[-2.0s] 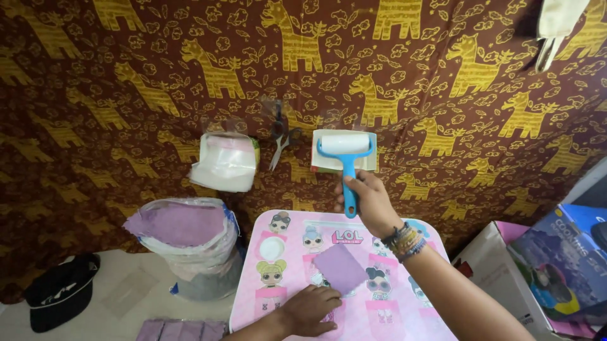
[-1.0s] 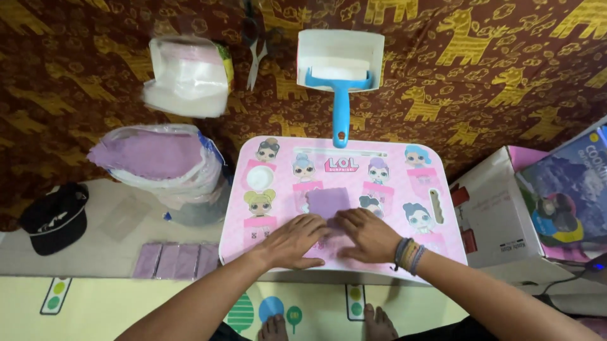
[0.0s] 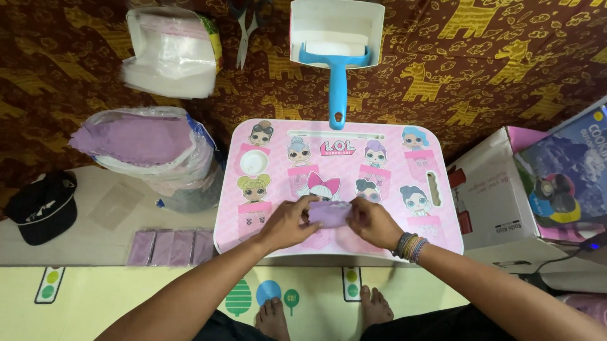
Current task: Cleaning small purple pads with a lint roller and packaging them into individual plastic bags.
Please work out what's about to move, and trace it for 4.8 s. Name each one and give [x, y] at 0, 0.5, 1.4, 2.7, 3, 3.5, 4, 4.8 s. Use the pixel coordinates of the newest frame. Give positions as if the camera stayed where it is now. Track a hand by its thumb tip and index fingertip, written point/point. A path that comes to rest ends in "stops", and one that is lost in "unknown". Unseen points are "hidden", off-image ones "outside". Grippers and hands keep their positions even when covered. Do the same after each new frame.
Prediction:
blue lint roller: [337, 68] [337, 68] [337, 68] [337, 68] [337, 68] [337, 68] [334, 70] [366, 173]
small purple cloth pad: [329, 214] [329, 215] [329, 215] [336, 200] [338, 193] stops
left hand: [319, 228]/[319, 201] [317, 225]/[317, 197] [315, 222]/[316, 198] [321, 222]/[317, 211] [321, 224]/[318, 211] [327, 245]/[332, 218] [325, 250]/[333, 213] [329, 260]/[340, 224]
right hand: [349, 225]/[349, 212] [347, 219]/[354, 217] [348, 217]/[354, 219] [347, 200]/[343, 191] [342, 196]/[345, 170] [346, 203]/[344, 175] [337, 80]/[318, 91] [381, 178]/[396, 190]

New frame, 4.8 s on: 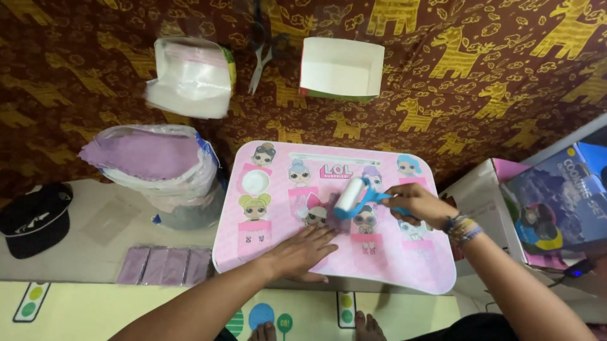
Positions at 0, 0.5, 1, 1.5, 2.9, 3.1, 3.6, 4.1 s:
blue lint roller: [365, 196] [341, 200] [362, 228] [361, 209] [375, 217] [361, 223] [341, 211] [357, 210]
left hand: [327, 281]/[339, 245] [326, 283]/[335, 249] [325, 263]/[320, 251] [336, 278]/[342, 243] [331, 266]/[327, 252] [332, 264]/[323, 253] [336, 276]/[340, 255] [336, 279]/[340, 247]
right hand: [380, 201]/[394, 213] [353, 203]/[351, 208] [366, 241]/[367, 249] [368, 214]/[369, 222] [388, 228]/[385, 229] [372, 235]/[369, 236] [351, 222]/[353, 227] [355, 217]/[356, 226]

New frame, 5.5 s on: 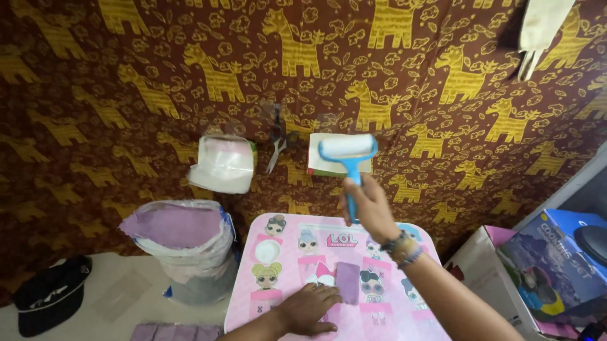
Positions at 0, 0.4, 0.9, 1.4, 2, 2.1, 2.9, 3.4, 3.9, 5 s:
blue lint roller: [350, 165] [338, 175] stops
small purple cloth pad: [347, 282] [347, 282] [347, 282] [347, 282] [347, 282] [347, 282] [347, 282] [347, 282] [347, 282] [324, 305]
small clear plastic bag: hidden hidden hidden hidden [228, 172] [228, 173] [330, 269] [362, 293] [347, 273] [337, 263]
left hand: [335, 329]/[342, 299] [332, 318]/[335, 288] [309, 261]/[307, 244] [245, 202]/[248, 193] [230, 181]/[226, 185] [233, 184]/[231, 179] [329, 254]/[330, 254] [349, 307]/[355, 307] [332, 268]/[325, 243] [321, 264]/[298, 234]
right hand: [348, 180]/[344, 189] [344, 174]/[331, 191] [348, 225]/[347, 213] [344, 242]/[348, 230] [381, 272]/[383, 260] [382, 273]/[383, 261] [359, 276]/[355, 274] [354, 257]/[346, 268] [365, 264]/[365, 255] outside/[307, 306]

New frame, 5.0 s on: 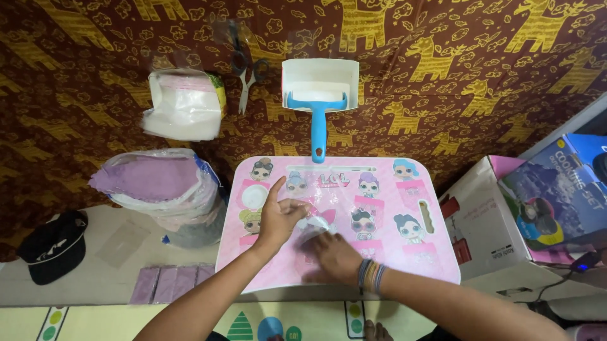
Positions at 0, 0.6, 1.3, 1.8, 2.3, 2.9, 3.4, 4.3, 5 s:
small purple cloth pad: [318, 242] [335, 238] [367, 183] [355, 193] [348, 202] [340, 205] [336, 207] [330, 213] [332, 220]
small clear plastic bag: [326, 204] [326, 198] [330, 204] [329, 204] [330, 204] [322, 204] [319, 204] [318, 211] [321, 220]
left hand: [309, 207]/[284, 177] [304, 210]/[278, 178] [319, 216]/[294, 179] [317, 212]/[292, 178] [318, 212]/[293, 177] [322, 213]/[302, 184] [326, 210]/[311, 191] [329, 219]/[324, 209] [329, 213]/[326, 203]
right hand: [303, 279]/[299, 245] [347, 243]/[339, 230] [369, 191]/[382, 181] [358, 203]/[365, 189] [353, 209]/[355, 197] [346, 213]/[353, 196] [348, 195]/[346, 204] [342, 209]/[340, 208] [347, 217]/[341, 212]

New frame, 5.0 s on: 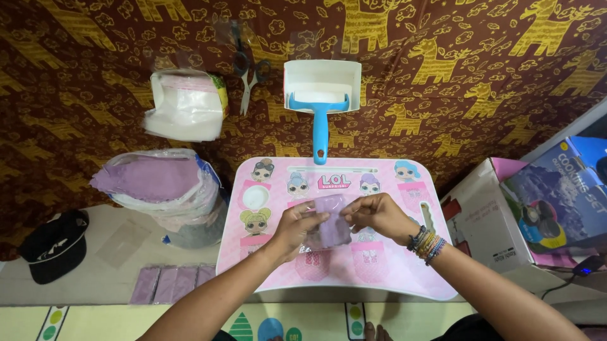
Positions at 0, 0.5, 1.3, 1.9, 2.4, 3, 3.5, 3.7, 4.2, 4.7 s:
small purple cloth pad: [332, 221] [324, 220] [319, 223] [311, 210] [325, 220] stops
small clear plastic bag: [321, 221] [322, 221] [323, 223] [316, 208] [325, 218] [333, 219] stops
left hand: [329, 214]/[326, 204] [336, 223]/[332, 213] [338, 221]/[332, 215] [329, 202]/[323, 199] [317, 211]/[315, 196] [318, 209]/[319, 203] [317, 209]/[318, 204] [314, 210]/[316, 203] [307, 209]/[312, 206] [318, 216]/[312, 199]
right hand: [346, 218]/[341, 213] [349, 211]/[344, 212] [341, 210]/[339, 209] [325, 219]/[323, 221] [348, 210]/[343, 208] [351, 207]/[346, 202] [353, 208]/[347, 201] [351, 210]/[345, 201] [361, 207]/[350, 202] [352, 212]/[346, 204]

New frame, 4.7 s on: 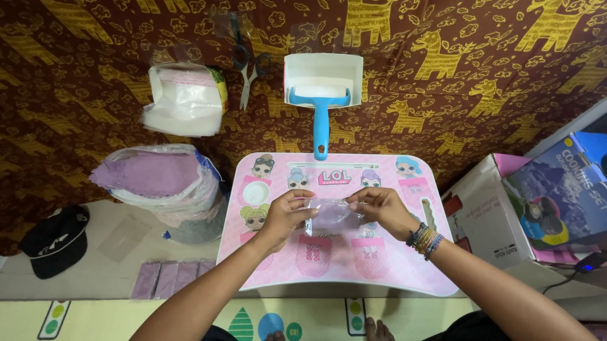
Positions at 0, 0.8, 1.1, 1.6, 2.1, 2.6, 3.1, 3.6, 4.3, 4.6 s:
small purple cloth pad: [331, 216] [331, 213] [332, 214] [330, 212] [336, 215] [336, 214] [334, 218] [268, 198] [158, 279] [167, 280]
small clear plastic bag: [331, 216] [331, 214] [332, 214] [330, 212] [336, 215] [336, 214] [334, 218] [268, 198] [158, 279] [167, 280]
left hand: [319, 212]/[313, 195] [311, 212]/[311, 189] [312, 211]/[309, 184] [315, 214]/[311, 191] [322, 222]/[318, 201] [320, 220]/[318, 201] [316, 213]/[315, 202] [244, 201]/[244, 193] [148, 297]/[144, 294] [157, 293]/[154, 291]
right hand: [353, 208]/[347, 200] [355, 216]/[349, 202] [354, 219]/[347, 203] [346, 223]/[332, 207] [351, 213]/[342, 198] [352, 209]/[344, 199] [350, 211]/[342, 203] [366, 203]/[360, 204] [385, 213]/[382, 212] [382, 320]/[387, 339]

